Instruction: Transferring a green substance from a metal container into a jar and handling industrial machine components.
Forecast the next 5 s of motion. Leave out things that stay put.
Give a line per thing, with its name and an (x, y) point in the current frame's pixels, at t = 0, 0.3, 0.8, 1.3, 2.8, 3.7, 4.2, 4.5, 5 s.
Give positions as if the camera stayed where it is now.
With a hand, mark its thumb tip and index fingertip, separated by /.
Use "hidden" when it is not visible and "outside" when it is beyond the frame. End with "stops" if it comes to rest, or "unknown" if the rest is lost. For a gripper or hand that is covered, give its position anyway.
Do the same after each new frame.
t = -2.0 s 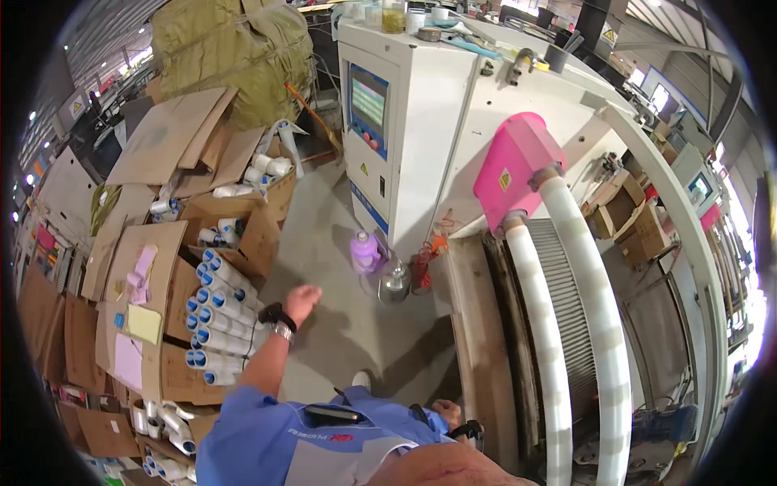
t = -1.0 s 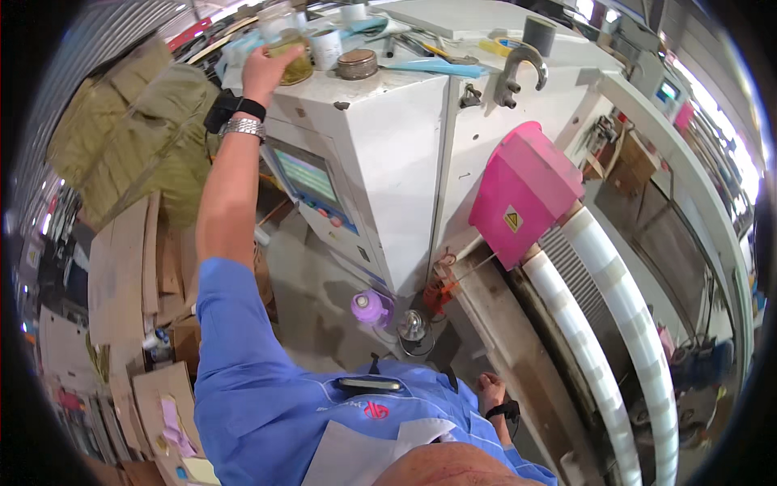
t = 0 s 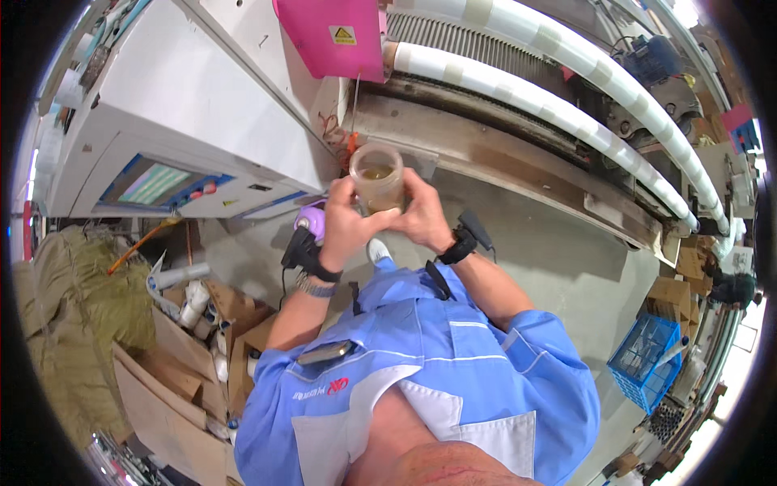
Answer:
clear glass jar: (378, 180) (491, 194) (521, 210) (513, 240) hidden (392, 219) (341, 266) (342, 273) (340, 254)
left hand: (390, 217)/(368, 180) (383, 255)/(370, 244) (365, 355)/(361, 352) (377, 331)/(375, 333) (421, 371)/(427, 371) (406, 241)/(386, 231) (351, 273)/(351, 272) (350, 278)/(351, 276) (348, 263)/(351, 261)
right hand: (373, 220)/(382, 172) (478, 221)/(493, 189) (508, 225)/(526, 199) (496, 251)/(513, 225) (507, 228)/(514, 225) (404, 242)/(393, 228) (357, 234)/(356, 223) (346, 193)/(351, 191) (364, 205)/(360, 194)

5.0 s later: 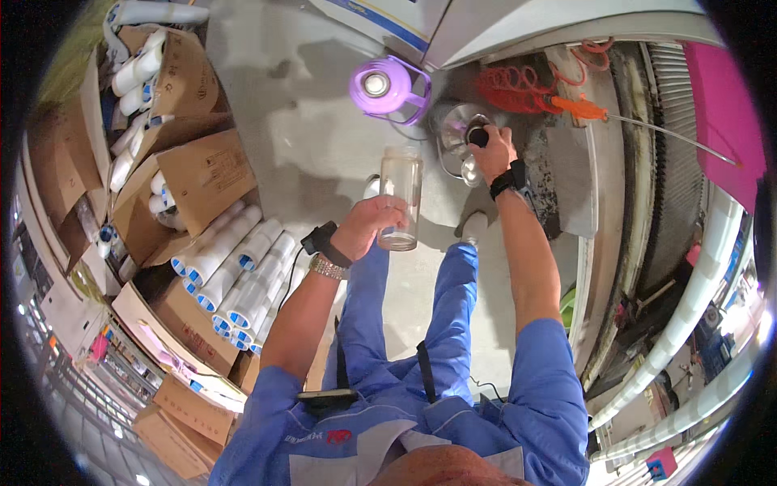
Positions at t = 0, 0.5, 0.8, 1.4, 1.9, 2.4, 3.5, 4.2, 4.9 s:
clear glass jar: (399, 198) (363, 200) (288, 197) (225, 214) (217, 232) (236, 231) (325, 222) (528, 297) (447, 259)
dark brown thermos stopper: (478, 137) (525, 189) (731, 273) hidden hidden hidden hidden hidden hidden
left hand: (398, 222)/(404, 221) (362, 238)/(371, 223) (289, 225)/(303, 211) (229, 242)/(229, 217) (223, 263)/(226, 227) (242, 258)/(238, 225) (309, 260)/(339, 213) (514, 326)/(516, 284) (443, 291)/(444, 258)
right hand: (474, 146)/(484, 128) (532, 195)/(532, 176) (733, 357)/(750, 285) unknown

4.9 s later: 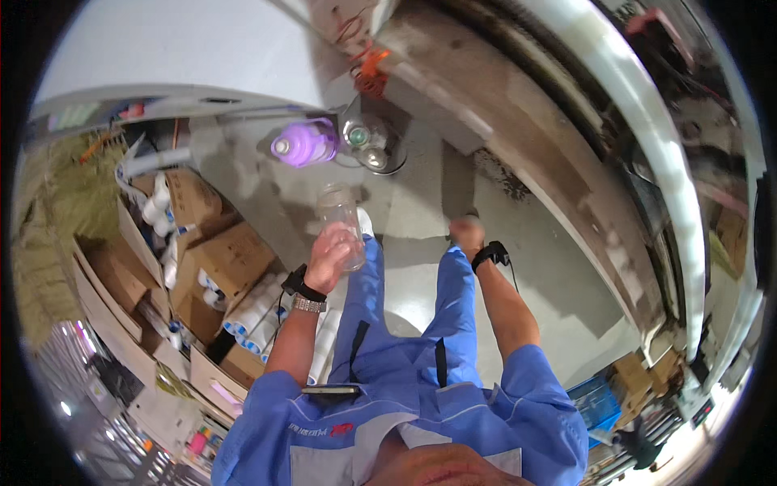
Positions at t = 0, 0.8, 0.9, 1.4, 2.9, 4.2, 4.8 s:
clear glass jar: (341, 225) (334, 211) (346, 201) (429, 158) (529, 174) (536, 188) (534, 186)
steel thermos flask: (369, 140) (366, 154) (391, 162) (493, 230) (597, 256) stops
left hand: (345, 248)/(347, 227) (353, 229)/(349, 210) (353, 226)/(347, 208) (415, 186)/(397, 146) (503, 185)/(509, 152) (526, 180)/(531, 190) (521, 175)/(536, 187)
right hand: (450, 226)/(452, 224) (414, 171)/(414, 171) (418, 185)/(417, 187) (506, 267)/(502, 270) (586, 266)/(589, 278) stops

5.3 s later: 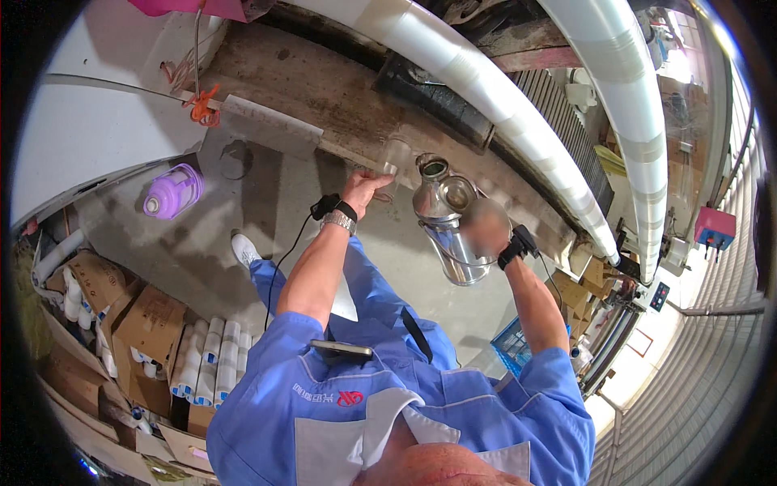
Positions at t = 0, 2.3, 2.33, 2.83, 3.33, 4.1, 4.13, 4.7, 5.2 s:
clear glass jar: (390, 168) (154, 286) (153, 284) (105, 270) hidden hidden hidden hidden hidden
steel thermos flask: (449, 222) (230, 178) (227, 182) (228, 192) stops
left hand: (390, 177)/(383, 175) (176, 287)/(164, 284) (174, 284)/(162, 280) (133, 263)/(116, 260) unknown
right hand: (467, 235)/(467, 240) (280, 178)/(277, 177) (276, 182)/(275, 178) (318, 212)/(319, 205) (363, 222)/(359, 222) (158, 158)/(139, 138) (124, 146)/(105, 124) unknown

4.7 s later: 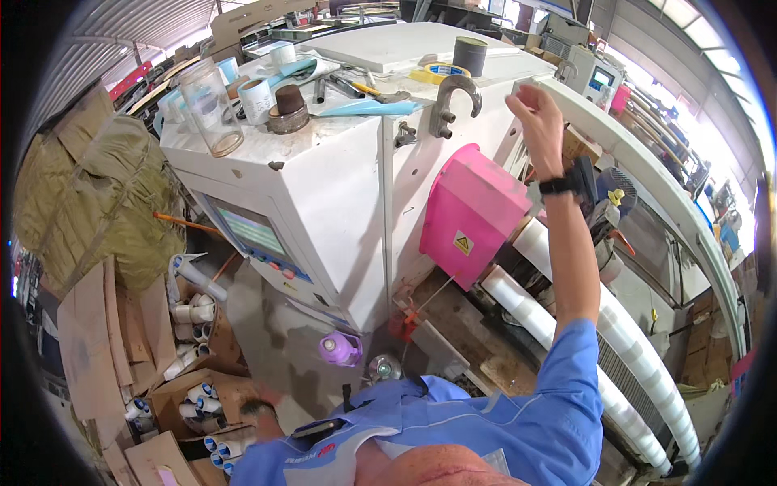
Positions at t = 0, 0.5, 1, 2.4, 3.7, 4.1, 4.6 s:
clear glass jar: (211, 109) (211, 109) (211, 109) (211, 109) (200, 210) (352, 371) (362, 377)
dark metal tea canister: (469, 57) (478, 59) (538, 102) (408, 398) (406, 362) (384, 376) (379, 380)
round metal canister lid: (471, 43) (481, 48) (557, 84) (189, 187) hidden hidden hidden
left hand: (289, 380)/(270, 368) (300, 442)/(294, 446) (333, 323)/(315, 298) (176, 181)/(174, 177) (229, 225)/(221, 190) (348, 386)/(343, 359) (356, 390)/(357, 364)
right hand: (522, 106)/(531, 98) (466, 64)/(485, 63) (524, 117)/(540, 87) (419, 411)/(420, 375) (404, 380)/(427, 341) (401, 393)/(409, 357) (401, 393)/(400, 362)

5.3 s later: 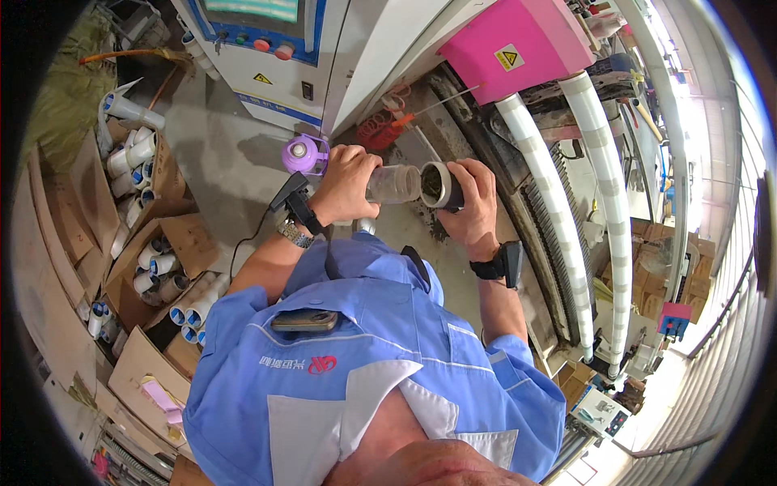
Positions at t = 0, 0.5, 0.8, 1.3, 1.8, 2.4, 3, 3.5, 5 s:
dark metal tea canister: (444, 186) (444, 189) (442, 188) (441, 187) (441, 185) (440, 183) (442, 189) (446, 189) (455, 197)
right hand: (444, 204)/(451, 167) (443, 207)/(452, 169) (444, 208)/(450, 170) (443, 207)/(450, 169) (444, 207)/(450, 167) (444, 204)/(450, 163) (439, 209)/(451, 169) (446, 206)/(457, 170) (447, 216)/(469, 177)

